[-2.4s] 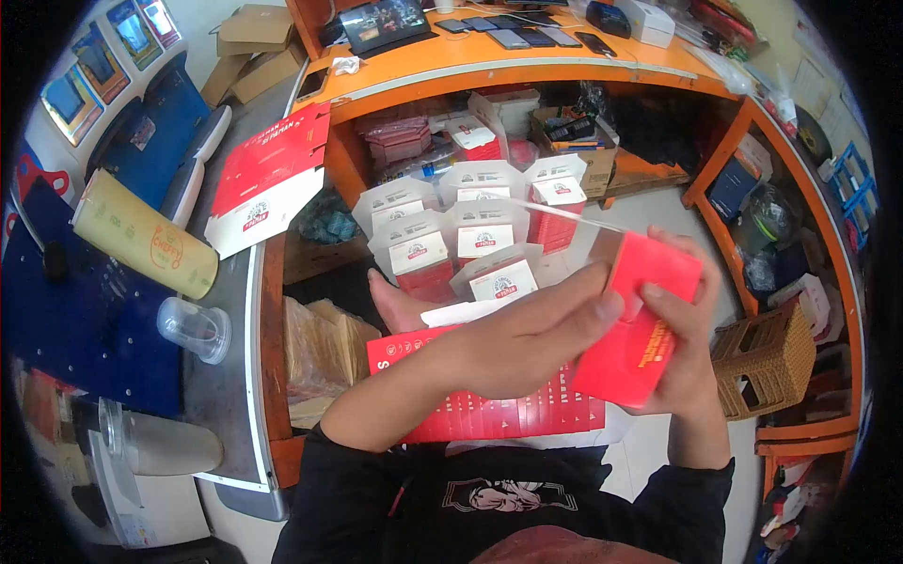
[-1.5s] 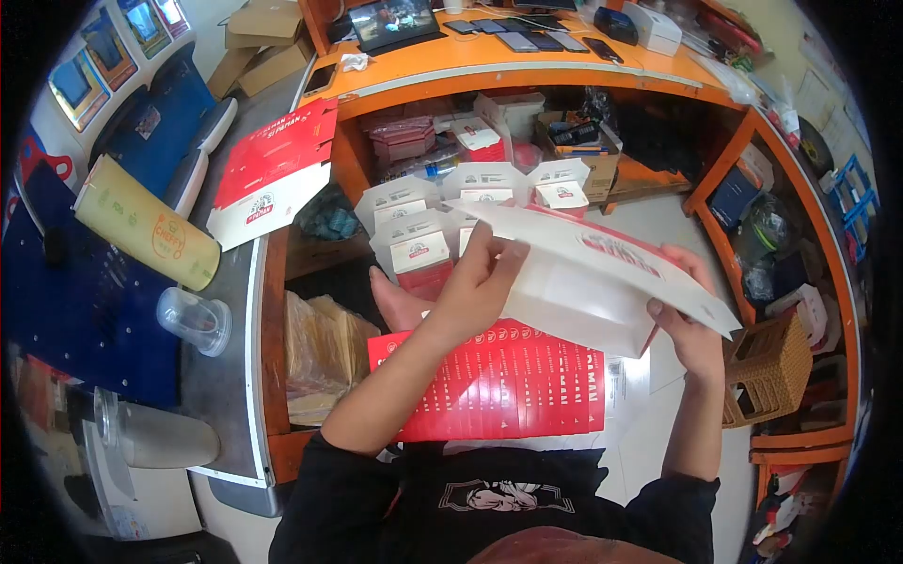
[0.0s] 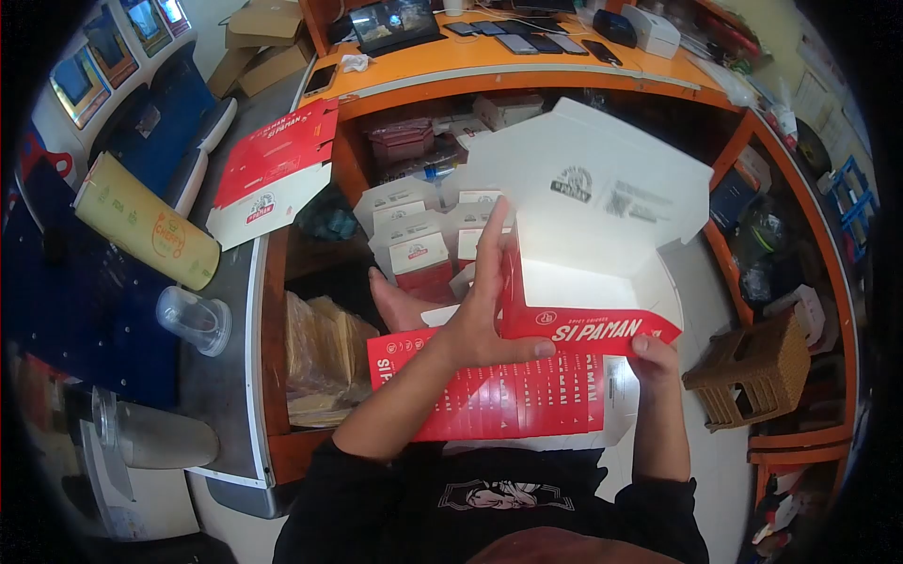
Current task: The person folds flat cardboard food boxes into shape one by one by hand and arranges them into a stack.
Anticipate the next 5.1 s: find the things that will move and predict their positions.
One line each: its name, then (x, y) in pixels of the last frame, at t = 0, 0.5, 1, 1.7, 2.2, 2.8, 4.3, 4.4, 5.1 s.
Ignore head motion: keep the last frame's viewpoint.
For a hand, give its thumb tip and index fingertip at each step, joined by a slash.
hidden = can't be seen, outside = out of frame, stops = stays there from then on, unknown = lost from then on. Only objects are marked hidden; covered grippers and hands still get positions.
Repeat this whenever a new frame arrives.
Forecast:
red and white food box: (586, 268) (587, 267) (621, 269) (662, 340) (622, 365) (619, 368) (606, 376) (606, 377) (598, 376)
left hand: (555, 347)/(499, 203) (551, 336)/(501, 207) (606, 287)/(589, 201) (617, 322)/(595, 328) (602, 303)/(591, 316) (606, 311)/(591, 323) (590, 322)/(585, 327) (591, 322)/(585, 329) (592, 322)/(593, 317)
right hand: (631, 349)/(621, 291) (635, 348)/(626, 287) (616, 378)/(651, 312) (662, 405)/(667, 370) (621, 418)/(606, 392) (589, 443)/(589, 408) (590, 346)/(594, 330) (589, 350)/(592, 339) (605, 317)/(601, 328)

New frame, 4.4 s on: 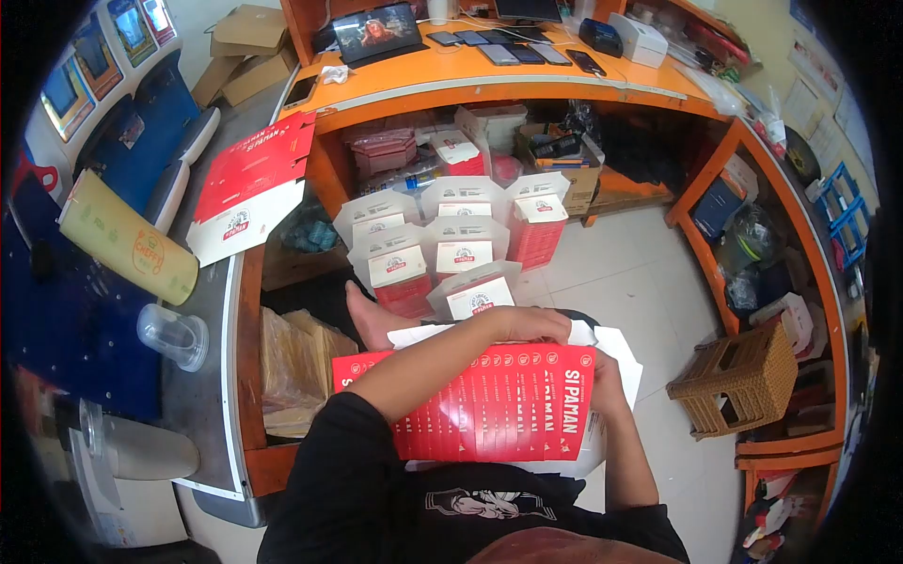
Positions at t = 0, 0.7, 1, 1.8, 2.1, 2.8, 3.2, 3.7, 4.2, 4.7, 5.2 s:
red and white food box: (578, 398) (570, 396) (568, 394) (560, 401) (563, 402) stops
red and white food box: (254, 186) (254, 186) (254, 186) (254, 186) (254, 186) (254, 186) (254, 186) (254, 186) (251, 175) (242, 158) (259, 163)
left hand: (564, 342)/(558, 349) (564, 343)/(567, 337) (539, 364)/(520, 337) (543, 360)/(507, 352) (541, 353)/(512, 341) (425, 363)/(414, 353) (435, 364)/(420, 352) (426, 336)/(418, 320) (268, 209)/(259, 206) (237, 176)/(227, 184) (233, 176)/(242, 182)
right hand: (562, 370)/(565, 359) (578, 338)/(573, 349) (590, 397)/(569, 387) (573, 406)/(571, 389) (594, 410)/(581, 377) (532, 355)/(524, 346) (537, 352)/(530, 343) (559, 348)/(552, 316) (578, 354)/(568, 332) (574, 347)/(569, 331) (582, 342)/(569, 338)

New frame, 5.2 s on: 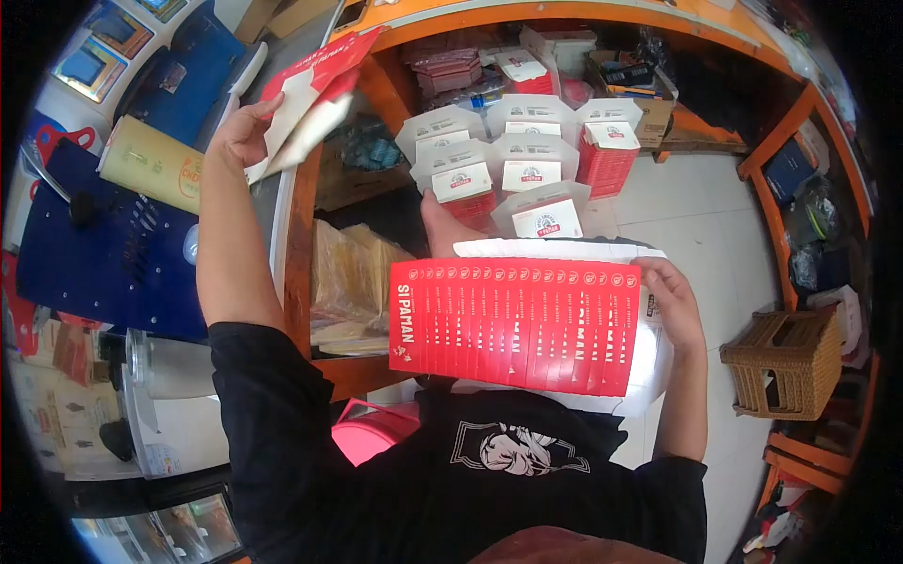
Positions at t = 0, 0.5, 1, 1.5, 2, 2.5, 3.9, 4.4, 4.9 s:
red and white food box: (628, 331) (627, 331) (599, 340) stops
red and white food box: (310, 82) (243, 29) (595, 153) (717, 142) (739, 165) (724, 151) (633, 182) (643, 173) (615, 189)
left hand: (281, 91)/(292, 98) (225, 62)/(219, 63) (474, 11)/(484, 33) (638, 138)/(603, 41) (707, 150)/(709, 128) (641, 185)/(628, 138) (593, 303)/(604, 297) (595, 302)/(613, 301) (591, 304)/(627, 278)
right hand: (649, 272)/(636, 266) (638, 276)/(628, 269) (625, 265)/(683, 205) (763, 304)/(793, 268) (756, 211)/(793, 184) (778, 208)/(775, 171) (666, 261)/(706, 216) (654, 275)/(641, 254) (651, 305)/(623, 262)

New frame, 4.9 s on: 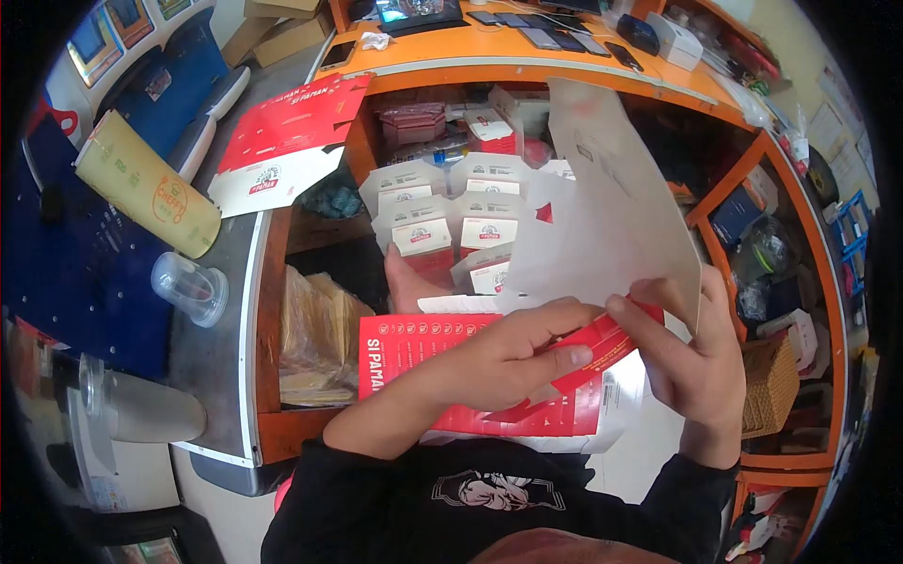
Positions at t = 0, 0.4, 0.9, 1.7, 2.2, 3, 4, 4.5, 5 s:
red and white food box: (600, 254) (563, 272) (587, 280) (546, 215) (561, 228) (535, 236) (607, 283) (579, 277) (565, 294)
left hand: (585, 352)/(612, 329) (584, 351)/(612, 309) (619, 306)/(635, 275) (525, 155)/(543, 137) (542, 175)/(558, 156) (602, 249)/(614, 258) (611, 226)/(646, 225) (585, 365)/(597, 343) (575, 362)/(588, 363)
right hand: (634, 349)/(616, 316) (617, 383)/(592, 346) (579, 378)/(654, 271) (583, 348)/(581, 316) (605, 378)/(625, 358) (601, 293)/(615, 268) (602, 348)/(688, 215) (655, 249)/(624, 254) (625, 366)/(623, 332)

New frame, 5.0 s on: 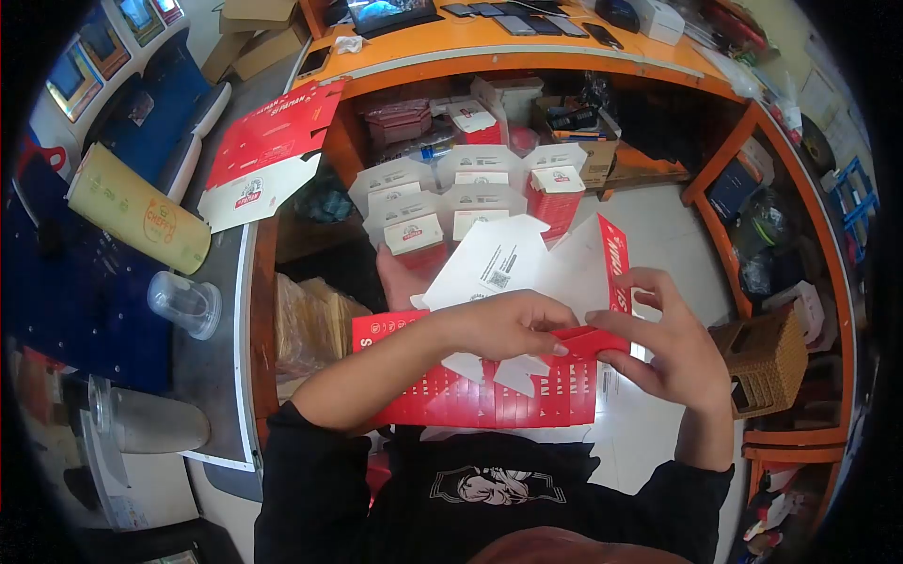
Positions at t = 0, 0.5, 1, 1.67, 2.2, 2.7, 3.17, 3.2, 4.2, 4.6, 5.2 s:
red and white food box: (543, 282) (519, 270) (509, 280) (528, 233) (516, 226) (561, 324) (556, 344) (550, 344) (592, 306) (573, 255) (563, 285)
left hand: (559, 352)/(574, 352) (564, 342)/(572, 338) (553, 329)/(561, 309) (523, 204)/(531, 171) (560, 271)/(568, 226) (561, 346)/(587, 316) (533, 373)/(566, 348) (529, 370)/(568, 341) (541, 259)/(547, 227) (517, 225)/(502, 205) (500, 366)/(494, 239)
right hand: (610, 354)/(603, 318) (608, 331)/(612, 312) (584, 317)/(571, 285) (542, 305)/(582, 278) (573, 294)/(580, 288) (570, 354)/(603, 230) (579, 371)/(606, 249) (580, 368)/(609, 245) (675, 325)/(614, 314) (628, 294)/(649, 235) (630, 303)/(617, 260)

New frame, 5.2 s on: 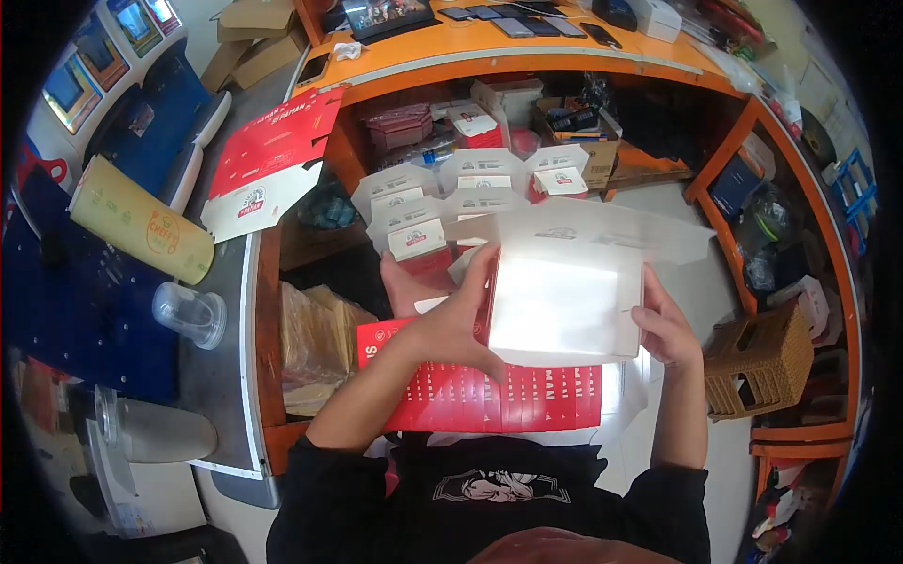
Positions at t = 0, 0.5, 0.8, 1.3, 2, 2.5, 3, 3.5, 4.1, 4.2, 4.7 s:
red and white food box: (590, 395) (590, 395) (590, 395) (590, 395) (594, 363) (595, 362) (594, 360) (596, 366) (596, 362) (598, 358) (592, 384)
red and white food box: (567, 289) (568, 271) (560, 266) (588, 247) (653, 341) (630, 364) (622, 364) (620, 356) (616, 348) (619, 350) (637, 351)
stack of nested red food boxes: (477, 384) (477, 384) (477, 384) (477, 384) (491, 371) (492, 371) (491, 371) (496, 369) (492, 371) (497, 366) (502, 355)
left hand: (506, 371)/(497, 245) (522, 358)/(492, 232) (518, 338)/(477, 219) (554, 288)/(519, 184) (617, 309)/(596, 316) (621, 293)/(597, 315) (616, 308)/(595, 315) (601, 327)/(596, 308) (591, 319)/(594, 279) (593, 332)/(609, 295) (586, 411)/(606, 376)
right hand: (634, 306)/(620, 262) (665, 316)/(626, 255) (600, 349)/(610, 272) (615, 357)/(670, 286) (636, 402)/(636, 390) (647, 376)/(635, 353) (617, 329)/(611, 314) (617, 352)/(611, 343) (629, 390)/(641, 334) (616, 420)/(636, 364) (618, 416)/(614, 398)

